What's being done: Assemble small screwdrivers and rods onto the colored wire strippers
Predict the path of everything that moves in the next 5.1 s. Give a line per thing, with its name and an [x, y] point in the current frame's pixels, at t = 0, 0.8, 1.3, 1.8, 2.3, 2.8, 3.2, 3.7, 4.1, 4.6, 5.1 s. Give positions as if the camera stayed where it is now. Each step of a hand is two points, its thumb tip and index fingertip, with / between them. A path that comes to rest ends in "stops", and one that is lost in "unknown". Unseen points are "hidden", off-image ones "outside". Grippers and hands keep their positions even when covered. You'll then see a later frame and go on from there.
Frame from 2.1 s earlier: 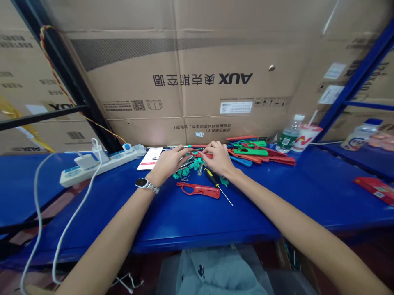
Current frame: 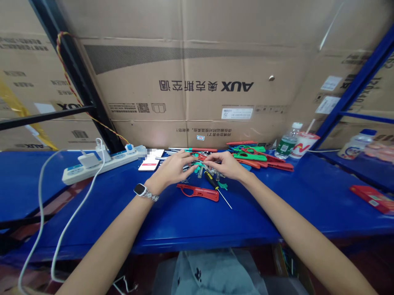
silver metal rod with wired insert: [192, 164] hidden hidden [190, 164] [191, 162] [192, 162] [192, 160] [191, 158] [183, 160] [169, 182] [165, 182]
left hand: [198, 165]/[201, 161] [197, 163]/[201, 157] [196, 164]/[201, 160] [197, 165]/[199, 164] [198, 164]/[195, 162] [199, 164]/[201, 163] [197, 163]/[207, 159] [194, 159]/[196, 158] [190, 160]/[188, 161] [184, 181]/[181, 183] [199, 197]/[197, 196]
right hand: [204, 163]/[205, 167] [202, 160]/[205, 164] [202, 162]/[201, 166] [199, 166]/[198, 168] [199, 163]/[200, 167] [201, 165]/[202, 169] [203, 164]/[201, 163] [205, 164]/[203, 157] [205, 167]/[205, 162] [198, 182]/[200, 183] [199, 186]/[198, 185]

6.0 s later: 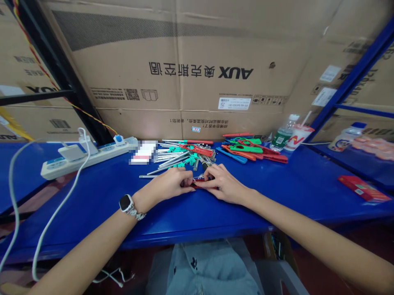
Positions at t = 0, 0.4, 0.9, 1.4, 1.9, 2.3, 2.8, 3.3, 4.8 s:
silver metal rod with wired insert: [150, 176] [149, 176] [148, 176] [147, 176] [147, 177] [146, 176] [151, 177] [150, 181] [141, 180]
left hand: [192, 188]/[187, 187] [191, 185]/[189, 183] [190, 185]/[192, 183] [189, 183]/[191, 184] [189, 181]/[193, 183] [187, 181]/[190, 184] [191, 184]/[192, 188] [189, 186]/[190, 186] [183, 180]/[187, 180]
right hand: [203, 187]/[194, 187] [203, 190]/[193, 188] [202, 191]/[192, 185] [201, 191]/[193, 184] [200, 194]/[193, 183] [199, 195]/[193, 183] [199, 196]/[192, 186] [197, 176]/[197, 176] [198, 178]/[194, 177]

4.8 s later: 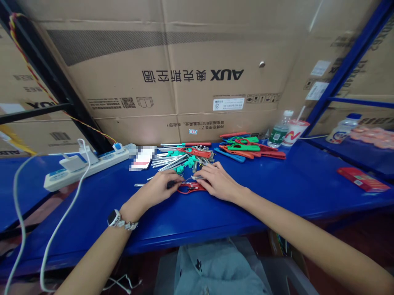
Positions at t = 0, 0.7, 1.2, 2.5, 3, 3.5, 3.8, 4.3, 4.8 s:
silver metal rod with wired insert: [142, 185] [148, 184] [148, 184] [149, 183] [150, 182] [150, 183] [150, 182] [150, 182] [146, 182]
left hand: [182, 183]/[187, 183] [193, 181]/[194, 182] [196, 191]/[195, 176] [196, 190]/[194, 185] [197, 186]/[194, 182] [196, 187]/[193, 184] [197, 186]/[194, 183] [196, 186]/[195, 180] [192, 183]/[192, 178]
right hand: [197, 180]/[194, 179] [198, 183]/[196, 180] [201, 181]/[196, 175] [203, 182]/[197, 179] [202, 181]/[196, 179] [198, 184]/[194, 182] [199, 183]/[196, 183] [200, 182]/[196, 184] [199, 191]/[191, 180]

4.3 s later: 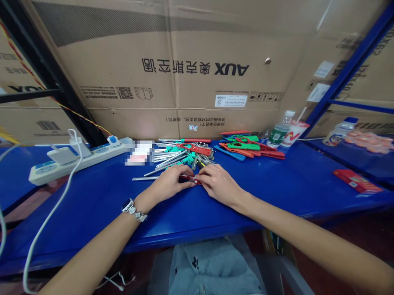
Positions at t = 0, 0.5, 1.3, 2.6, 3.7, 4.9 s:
silver metal rod with wired insert: [147, 179] [143, 179] [143, 179] [130, 183] stops
left hand: [195, 184]/[194, 178] [192, 180]/[191, 176] [192, 179]/[188, 177] [188, 176]/[188, 179] [187, 174]/[188, 178] [182, 174]/[186, 177]
right hand: [200, 180]/[196, 182] [198, 189]/[190, 178] stops

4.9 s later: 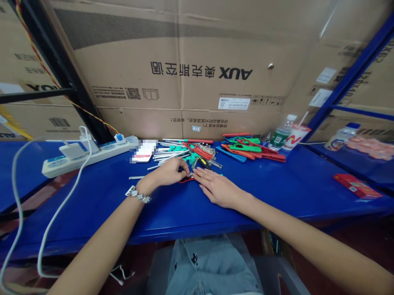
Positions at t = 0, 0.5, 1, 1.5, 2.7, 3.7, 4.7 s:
red plastic handle shell: [191, 178] [191, 176] [188, 176] [189, 177] [183, 176] stops
left hand: [184, 172]/[188, 175] [188, 180]/[189, 174] [181, 176]/[184, 178] [182, 180]/[186, 176] [176, 174]/[177, 177] [175, 175]/[177, 178] [171, 179]/[179, 177]
right hand: [200, 186]/[192, 175] [200, 186]/[191, 175] [200, 186]/[190, 177] [197, 189]/[191, 177] [183, 173]/[184, 175] stops

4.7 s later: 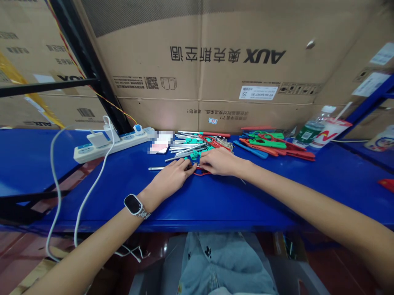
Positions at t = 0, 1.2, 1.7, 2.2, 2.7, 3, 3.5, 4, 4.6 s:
red plastic handle shell: [201, 170] [202, 170] [201, 169] [200, 169] [200, 169] [203, 170] [213, 170] stops
left hand: [188, 172]/[196, 169] [189, 173]/[198, 166] [188, 170]/[194, 165] [185, 166]/[193, 163] [184, 167]/[193, 167] [183, 169]/[193, 163] [203, 139]/[207, 140] [200, 142]/[205, 130] [201, 148]/[204, 145]
right hand: [202, 165]/[205, 169] [206, 170]/[204, 168] [207, 176]/[202, 169] [207, 177]/[202, 169] [206, 178]/[202, 170] [209, 177]/[203, 170] [214, 143]/[214, 143] [214, 140]/[212, 141] [224, 146]/[224, 147]

